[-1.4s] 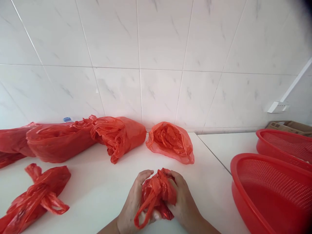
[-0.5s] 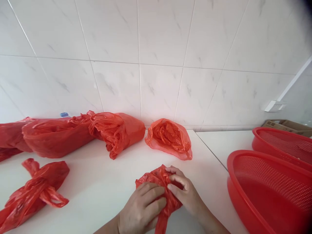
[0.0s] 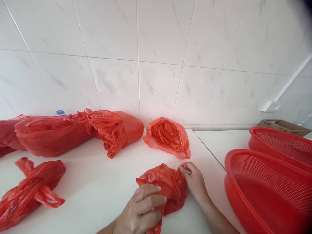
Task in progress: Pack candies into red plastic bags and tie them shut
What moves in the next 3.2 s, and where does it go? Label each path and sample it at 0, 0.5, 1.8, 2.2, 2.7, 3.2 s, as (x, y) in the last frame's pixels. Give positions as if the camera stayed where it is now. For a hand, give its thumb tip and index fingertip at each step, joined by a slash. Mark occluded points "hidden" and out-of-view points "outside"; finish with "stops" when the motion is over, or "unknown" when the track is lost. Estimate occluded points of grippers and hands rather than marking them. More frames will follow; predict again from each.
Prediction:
red plastic bag: (163, 189) (161, 197) (62, 182) stops
red plastic bag: hidden hidden hidden hidden (175, 144) (185, 169)
left hand: (160, 232)/(163, 220) (163, 213)/(168, 182) (137, 189)/(146, 174) (160, 171)/(167, 154) (165, 161)/(160, 143) (158, 153)/(159, 144)
right hand: (181, 166)/(181, 171) (168, 179)/(166, 187) (166, 169)/(163, 166) (173, 150)/(174, 142) (182, 149)/(180, 149) (194, 170)/(198, 182)

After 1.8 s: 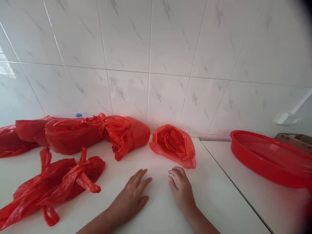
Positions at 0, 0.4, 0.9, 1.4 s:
red plastic bag: hidden hidden (181, 151) (190, 178)
left hand: (141, 194)/(151, 179) (165, 178)/(172, 161) (170, 168)/(166, 149) (163, 160)/(165, 150)
right hand: (171, 176)/(168, 173) (179, 158)/(180, 149) (187, 157)/(185, 157) (200, 180)/(204, 193)

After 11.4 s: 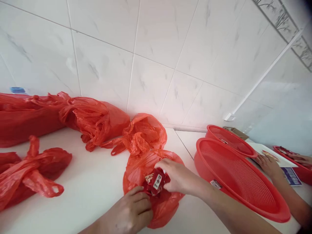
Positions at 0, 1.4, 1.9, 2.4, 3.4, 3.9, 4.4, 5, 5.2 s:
red plastic bag: (152, 189) (162, 169) (156, 181) (159, 183) (155, 185) (153, 187) (147, 202) (151, 207) (152, 199)
right hand: (168, 183)/(159, 174) (221, 133)/(223, 137) (170, 153)/(165, 135) (172, 139)/(157, 144) (170, 146)/(162, 142) (173, 165)/(165, 147) (152, 187)/(151, 188) (164, 183)/(153, 172) (160, 178)/(157, 182)

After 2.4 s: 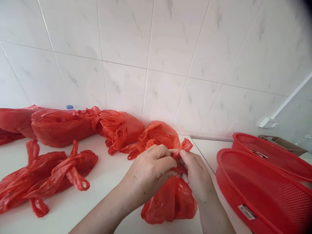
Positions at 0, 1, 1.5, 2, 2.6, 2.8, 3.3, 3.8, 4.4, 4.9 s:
red plastic bag: (170, 195) (165, 196) (164, 198) (159, 214) (162, 220) (164, 211) (167, 205) (81, 153) (74, 145) (74, 145)
crumpled red plastic bag: (139, 148) (139, 148) (139, 148) (139, 148) (139, 148) (139, 148) (139, 148) (139, 148) (147, 155) (148, 137)
left hand: (172, 167)/(178, 170) (166, 167)/(166, 173) (157, 228)/(158, 177) unknown
right hand: (179, 149)/(165, 152) (179, 155)/(171, 150) (183, 177)/(177, 156) (163, 197)/(161, 199) (173, 195)/(163, 181) (171, 189)/(168, 193) (188, 173)/(179, 174) (182, 172)/(179, 177) (174, 176)/(173, 182) (170, 179)/(169, 174)

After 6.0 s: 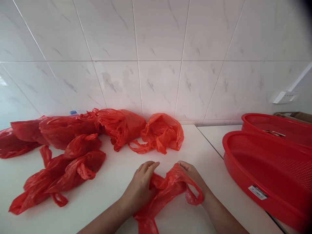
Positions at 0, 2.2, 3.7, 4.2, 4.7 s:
red plastic bag: (163, 192) (173, 164) (165, 187) (165, 179) (166, 179)
left hand: (150, 184)/(159, 164) (139, 165)/(139, 160) (160, 203)/(169, 181) (163, 196)/(167, 194) (150, 200)/(159, 192)
right hand: (174, 168)/(181, 174) (199, 153)/(196, 158) (184, 206)/(172, 185) (181, 165)/(180, 166) (201, 157)/(195, 166)

